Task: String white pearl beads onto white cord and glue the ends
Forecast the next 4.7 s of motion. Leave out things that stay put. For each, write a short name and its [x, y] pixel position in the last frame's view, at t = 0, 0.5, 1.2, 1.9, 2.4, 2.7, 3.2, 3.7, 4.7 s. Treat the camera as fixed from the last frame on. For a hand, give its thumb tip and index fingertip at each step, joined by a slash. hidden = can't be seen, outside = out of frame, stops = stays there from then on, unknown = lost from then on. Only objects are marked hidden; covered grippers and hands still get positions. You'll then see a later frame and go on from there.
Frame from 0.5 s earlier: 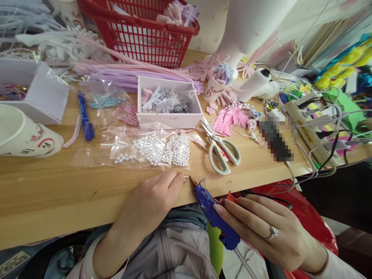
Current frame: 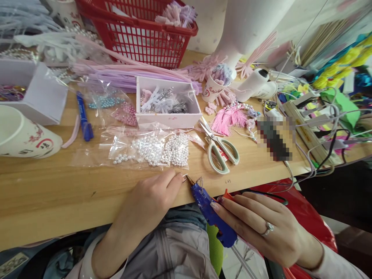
blue hot glue gun: [210, 209] [208, 208] [210, 209] [219, 216] [265, 145] [269, 142] stops
short white cord with pearl bead: [184, 176] [184, 176] [184, 176] [185, 177] [176, 177] [169, 177] [149, 178] [153, 174] [151, 202]
left hand: [181, 181]/[181, 184] [176, 181]/[180, 182] [179, 181]/[181, 182] [182, 181]/[182, 183] [178, 175]/[182, 182] [165, 168]/[170, 178] [138, 168]/[144, 185] [141, 171]/[143, 190] [136, 201]/[136, 208]
right hand: [242, 221]/[216, 209] [240, 218]/[214, 208] [240, 217]/[216, 208] [246, 215]/[225, 210] [255, 151]/[255, 150] [264, 183]/[281, 192] [174, 172]/[159, 150] [150, 170]/[154, 176] unknown

